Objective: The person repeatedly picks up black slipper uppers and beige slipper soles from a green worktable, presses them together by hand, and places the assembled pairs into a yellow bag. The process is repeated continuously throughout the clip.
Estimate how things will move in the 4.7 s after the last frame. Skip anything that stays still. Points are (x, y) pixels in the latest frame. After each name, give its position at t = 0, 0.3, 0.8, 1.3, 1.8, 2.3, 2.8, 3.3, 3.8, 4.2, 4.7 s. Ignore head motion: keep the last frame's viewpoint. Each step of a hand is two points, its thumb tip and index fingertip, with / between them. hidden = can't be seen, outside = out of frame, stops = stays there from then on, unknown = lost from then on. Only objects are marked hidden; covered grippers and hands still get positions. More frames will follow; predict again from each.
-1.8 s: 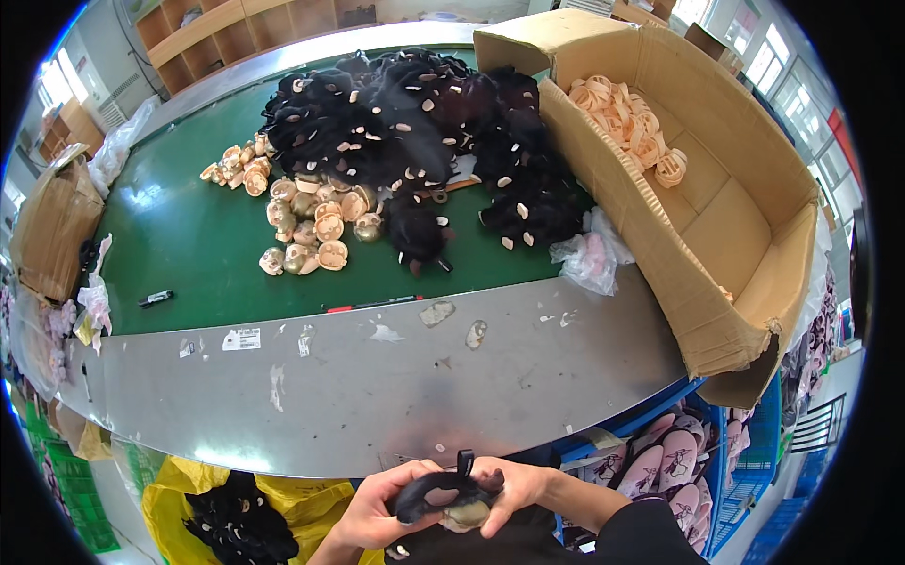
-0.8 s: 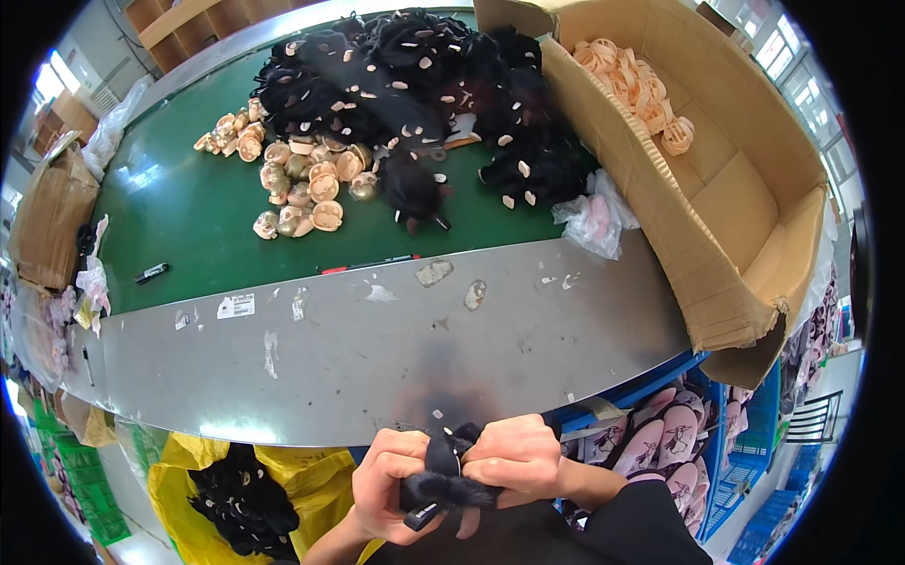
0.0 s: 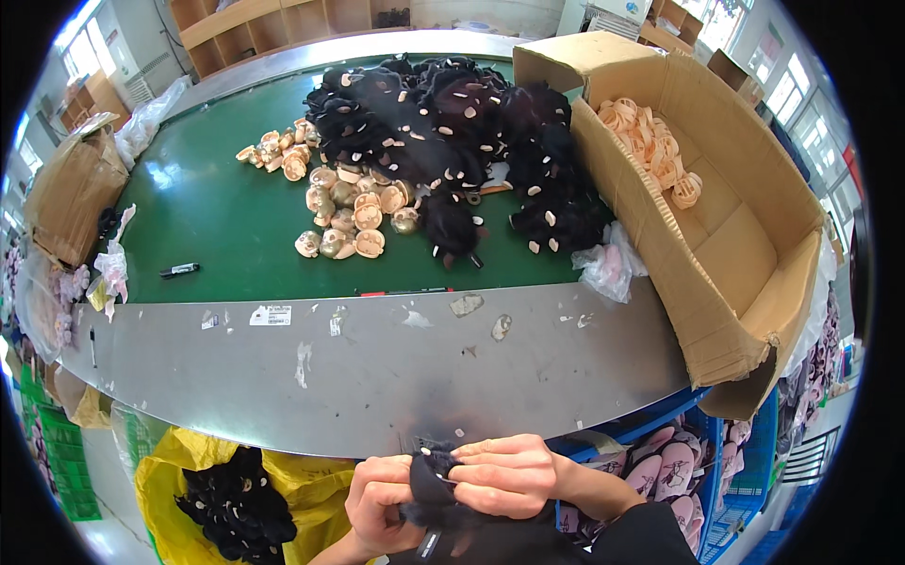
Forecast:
black plush toy with horns: (434, 487) (437, 481) (435, 481) (415, 447) (409, 437) (407, 431) (403, 430) (435, 431) (421, 452) (415, 454) (397, 463)
beige slotted plastic cap: hidden hidden hidden hidden hidden hidden (652, 190) (471, 382) (418, 427) (439, 439) (422, 457)
left hand: (438, 486)/(420, 488) (440, 480)/(416, 482) (455, 480)/(421, 482) (423, 465)/(403, 414) (401, 451)/(388, 413) (399, 445)/(397, 412) (390, 448)/(388, 411) (427, 436)/(417, 415) (428, 443)/(415, 427) (446, 450)/(421, 427) (417, 450)/(381, 426)
right hand: (462, 485)/(459, 482) (448, 473)/(459, 467) (432, 515)/(453, 486) (425, 470)/(427, 461) (669, 142)/(668, 140) (641, 231)/(647, 226) (653, 200)/(656, 203) (495, 386)/(484, 363) (423, 420)/(432, 406) (424, 418)/(429, 409) (405, 407)/(415, 437)

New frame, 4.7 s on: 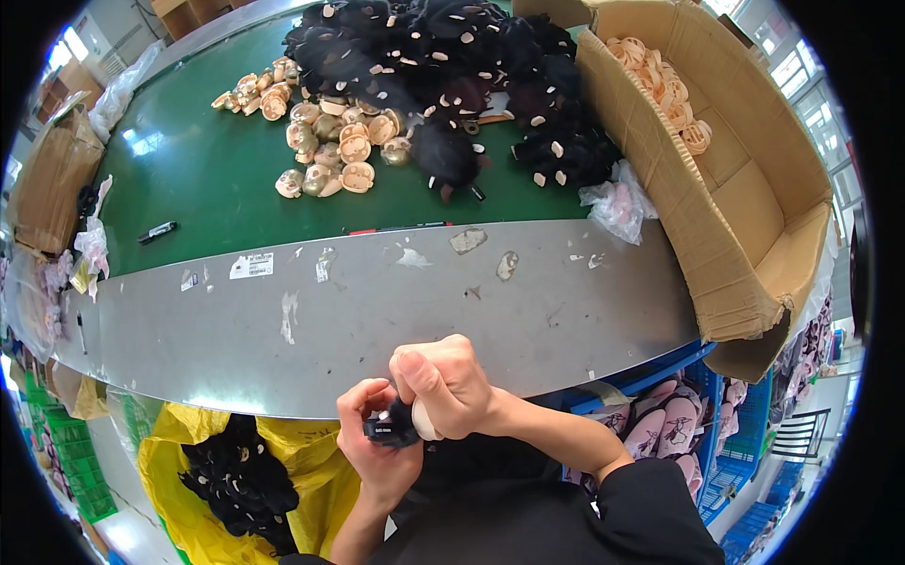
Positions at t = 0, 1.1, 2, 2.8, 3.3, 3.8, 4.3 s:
black plush toy with horns: (397, 424) (410, 369) (404, 362) (240, 467) (243, 453) (238, 466) (238, 466)
beige slotted plastic cap: (426, 418) (441, 387) hidden hidden hidden hidden hidden
gold and beige doll face shell: (358, 177) (358, 177) (358, 177) (363, 177) (361, 217) (359, 217) (353, 211)
left hand: (419, 407)/(377, 382) (409, 387)/(405, 390) (417, 378)/(408, 384) (244, 479)/(235, 477) (259, 455)/(235, 446) (217, 453)/(213, 445) (311, 394)/(312, 379)
right hand: (404, 360)/(416, 394) (406, 368)/(459, 381) (426, 339)/(418, 330) (356, 170)/(389, 162) (382, 169)/(389, 177) (354, 220)/(383, 214) (337, 219)/(366, 200)

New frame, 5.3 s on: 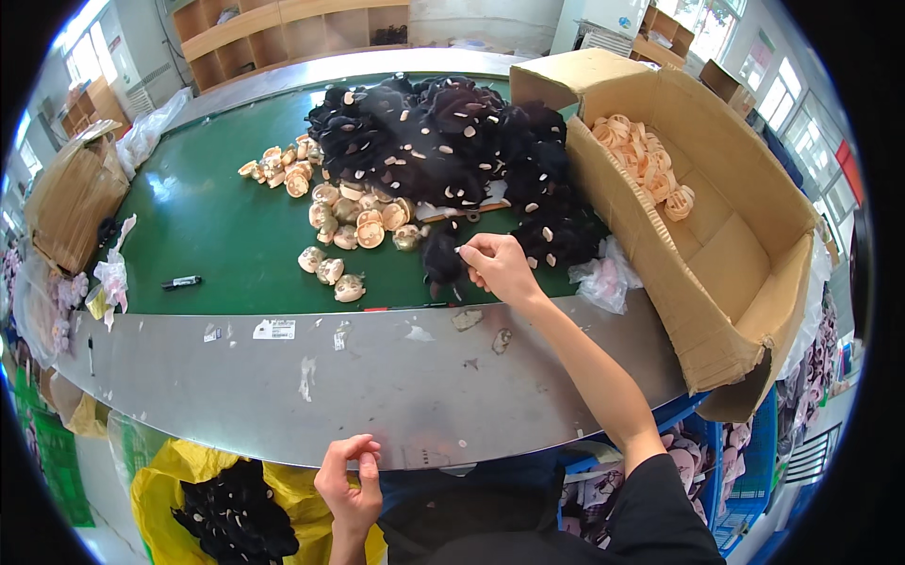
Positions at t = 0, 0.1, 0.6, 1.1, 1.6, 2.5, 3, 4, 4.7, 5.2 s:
gold and beige doll face shell: hidden hidden hidden (467, 440) hidden hidden (501, 431) (454, 444) (477, 449) (494, 453)
black plush toy with horns: (444, 260) (435, 299) (433, 357) (398, 445) (436, 457) (430, 450) (407, 455) (408, 468) (414, 481) (390, 456)
left hand: (369, 452)/(367, 439) (378, 453)/(362, 427) (417, 418)/(403, 387) (429, 460)/(406, 428) (435, 488)/(426, 442) (433, 492)/(422, 446) (417, 454)/(404, 420) (400, 471)/(400, 433) (423, 501)/(418, 463) (403, 448)/(379, 420)
right hand: (460, 250)/(463, 263) (449, 270)/(453, 289) (455, 402)/(431, 379) (431, 434)/(438, 423) (450, 403)/(450, 423) (437, 441)/(450, 456) (469, 431)/(475, 411) (425, 444)/(433, 443) (425, 444)/(437, 444) (459, 441)/(470, 439)

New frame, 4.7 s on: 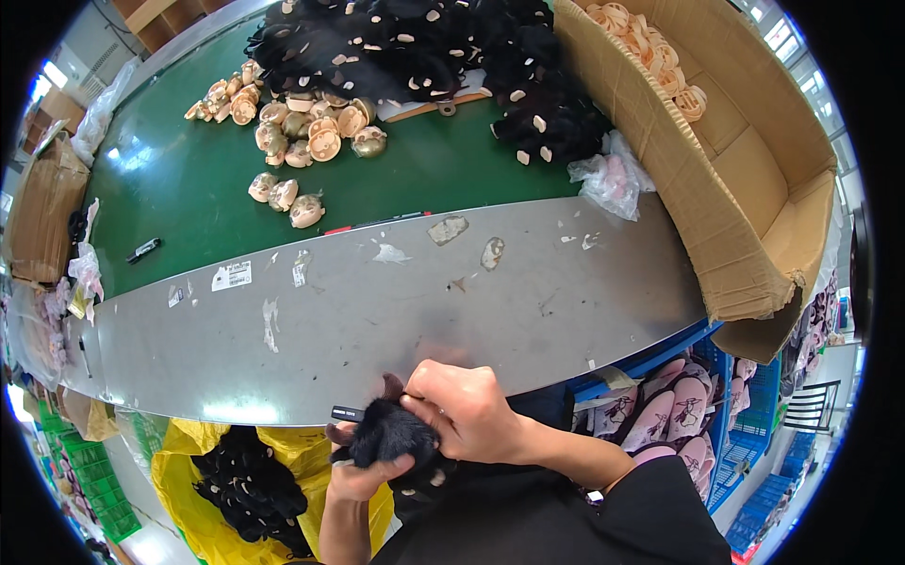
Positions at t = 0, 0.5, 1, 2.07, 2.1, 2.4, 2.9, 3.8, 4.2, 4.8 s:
gold and beige doll face shell: (468, 401) (489, 404) (486, 396) (435, 399) (433, 399) (430, 403) (463, 394) (457, 406) (457, 401) (442, 387)
black plush toy with horns: (396, 442) (368, 411) (375, 409) (391, 411) (391, 411) (401, 404) (417, 418) (415, 407) (420, 401) (416, 391)
left hand: (412, 461)/(404, 413) (381, 401)/(354, 365) (386, 400)/(365, 364) (403, 408)/(405, 398) (402, 407)/(406, 400) (397, 405)/(411, 400) (402, 430)/(419, 381) (430, 410)/(425, 387) (425, 401)/(423, 384) (438, 402)/(409, 400)
right hand: (405, 395)/(419, 394) (444, 391)/(460, 383) (452, 403)/(446, 379) (413, 397)/(426, 370) (411, 400)/(424, 370) (407, 430)/(404, 387) (436, 425)/(437, 377) (439, 423)/(442, 377) (429, 419)/(444, 358) (424, 392)/(433, 340)

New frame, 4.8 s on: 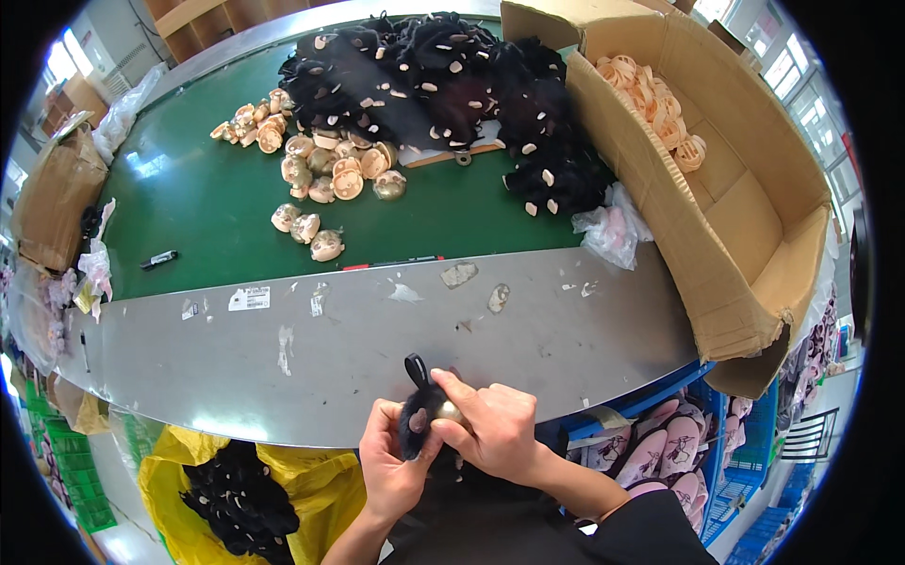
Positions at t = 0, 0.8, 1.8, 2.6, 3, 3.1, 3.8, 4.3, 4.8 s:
gold and beige doll face shell: (448, 417) (466, 470) hidden hidden hidden hidden hidden hidden hidden
black plush toy with horns: (423, 420) (435, 464) (468, 503) (439, 496) (389, 472) (408, 464) (424, 414) (422, 399) (436, 405)
left hand: (443, 430)/(415, 427) (449, 479)/(431, 463) (470, 524)/(448, 513) (442, 481)/(410, 493) (409, 457)/(377, 443) (436, 459)/(397, 434) (422, 421)/(408, 400) (426, 412)/(411, 389) (435, 419)/(424, 392)
right hand: (431, 421)/(442, 373) (480, 485)/(432, 441) (478, 515)/(487, 502) (468, 541)/(456, 490) (398, 516)/(418, 489) (418, 499)/(436, 475) (697, 230)/(699, 211) (658, 237)/(659, 226) (706, 179)/(699, 174)

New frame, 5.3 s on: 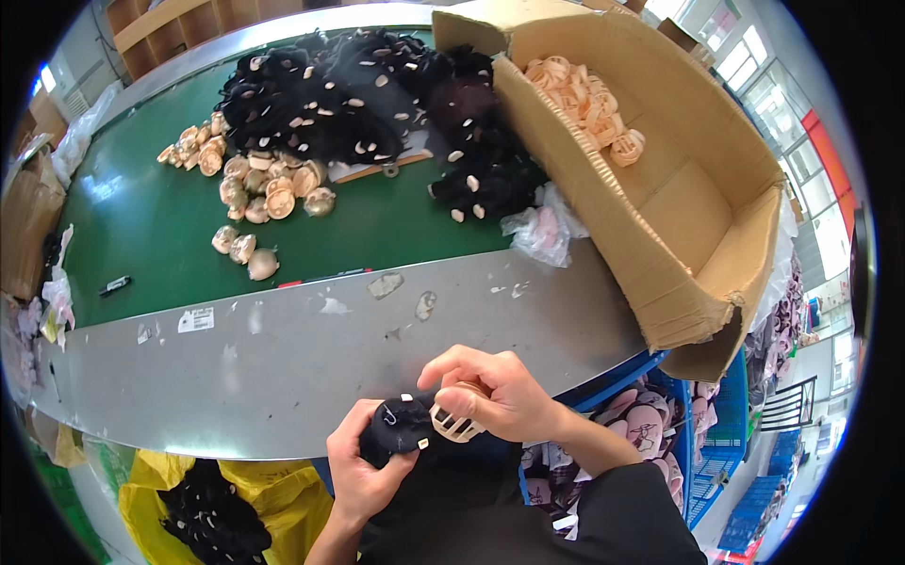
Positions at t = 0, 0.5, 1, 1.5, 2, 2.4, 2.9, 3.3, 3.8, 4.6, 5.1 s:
black plush toy with horns: (399, 429) (382, 464) (373, 471) (360, 458) (344, 419) (332, 420) (346, 409) (354, 408) (356, 414) (367, 424) (249, 501)
beige slotted plastic cap: (458, 414) (414, 453) (407, 464) (385, 453) (364, 438) (361, 436) (374, 432) (373, 414) (375, 421) hidden hidden
left hand: (411, 443)/(398, 413) (408, 471)/(405, 446) (404, 472)/(400, 446) (398, 451)/(355, 427) (341, 429)/(338, 421) (322, 427)/(325, 427) (348, 430)/(331, 427) (372, 423)/(352, 427) (368, 421)/(353, 423) (379, 436)/(369, 437) (234, 511)/(223, 512)
right hand: (436, 394)/(423, 381) (361, 418)/(376, 410) (347, 434)/(365, 416) (357, 417)/(375, 432) (349, 440)/(377, 415) (337, 440)/(382, 431) (343, 426)/(398, 431) (366, 402)/(392, 404) (383, 390)/(376, 392) (387, 372)/(375, 399) (367, 345)/(371, 338)

